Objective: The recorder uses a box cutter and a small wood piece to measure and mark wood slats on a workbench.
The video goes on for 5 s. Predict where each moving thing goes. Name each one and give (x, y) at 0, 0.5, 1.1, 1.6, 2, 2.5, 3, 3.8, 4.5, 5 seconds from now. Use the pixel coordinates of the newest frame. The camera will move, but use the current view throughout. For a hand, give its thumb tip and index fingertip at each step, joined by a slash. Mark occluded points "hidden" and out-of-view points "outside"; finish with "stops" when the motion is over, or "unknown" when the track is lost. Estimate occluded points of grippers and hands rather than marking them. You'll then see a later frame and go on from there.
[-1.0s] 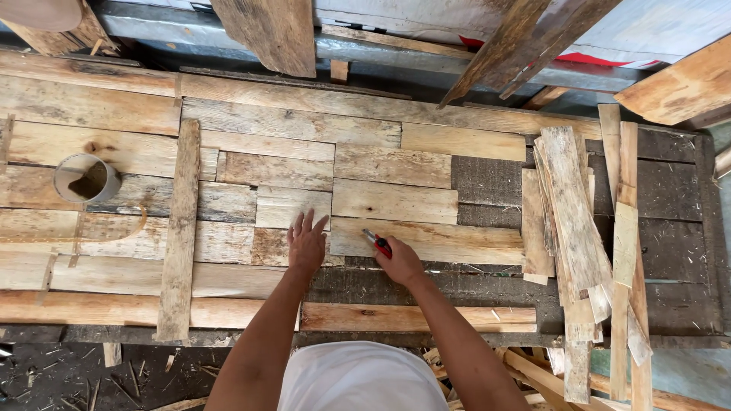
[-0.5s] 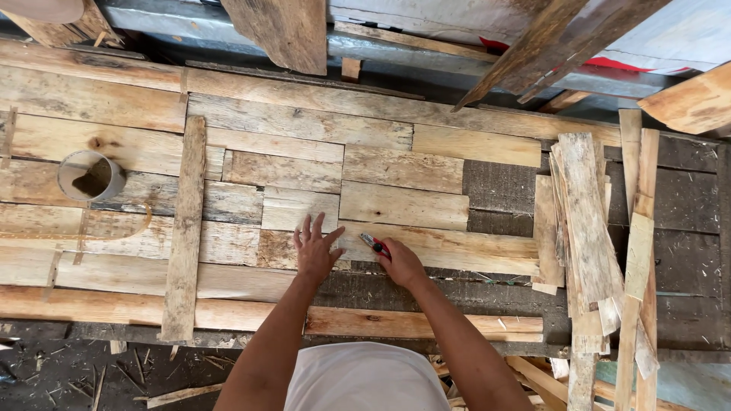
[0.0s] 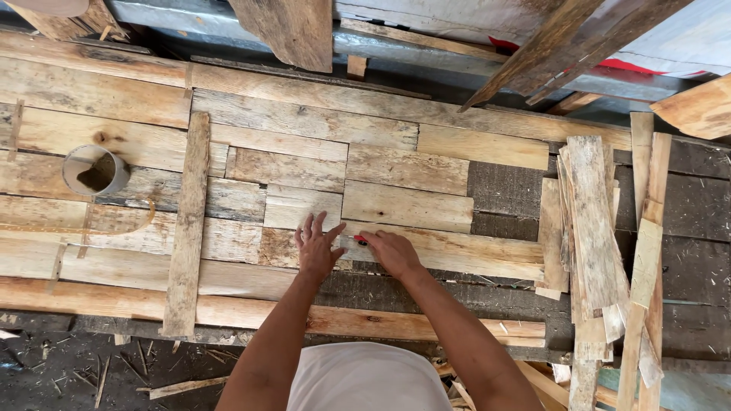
right hand: (371, 247)/(361, 232) (372, 244)/(359, 232) (374, 244)/(359, 232) (374, 244)/(357, 230) (375, 244)/(358, 229) (378, 246)/(361, 230) (376, 244)/(360, 230) (380, 244)/(364, 230) (387, 245)/(371, 231) (394, 247)/(374, 233)

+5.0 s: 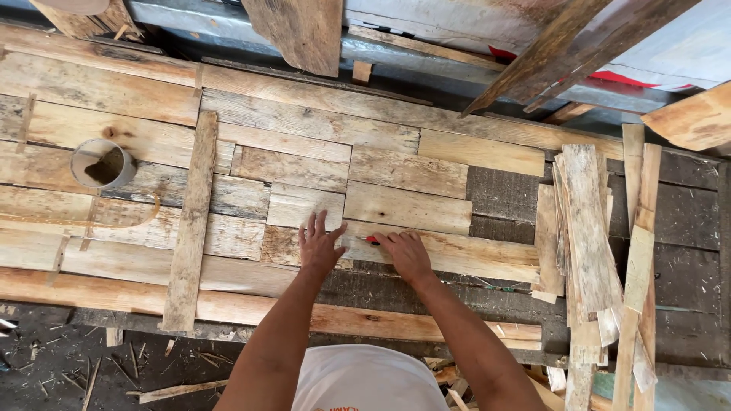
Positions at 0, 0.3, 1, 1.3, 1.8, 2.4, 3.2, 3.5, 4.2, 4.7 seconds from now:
red and black box cutter: (372, 240) (396, 235) (380, 257) (376, 252) (376, 253) (363, 254) stops
left hand: (346, 250)/(345, 224) (344, 250)/(344, 223) (345, 245)/(344, 229) (341, 247)/(344, 241) (335, 258)/(347, 239) stops
right hand: (396, 247)/(377, 232) (411, 240)/(397, 230) (379, 268)/(381, 251) (376, 265)/(379, 247) (377, 266)/(380, 246) (361, 271)/(371, 245) (361, 271)/(370, 245) (360, 271)/(369, 244) stops

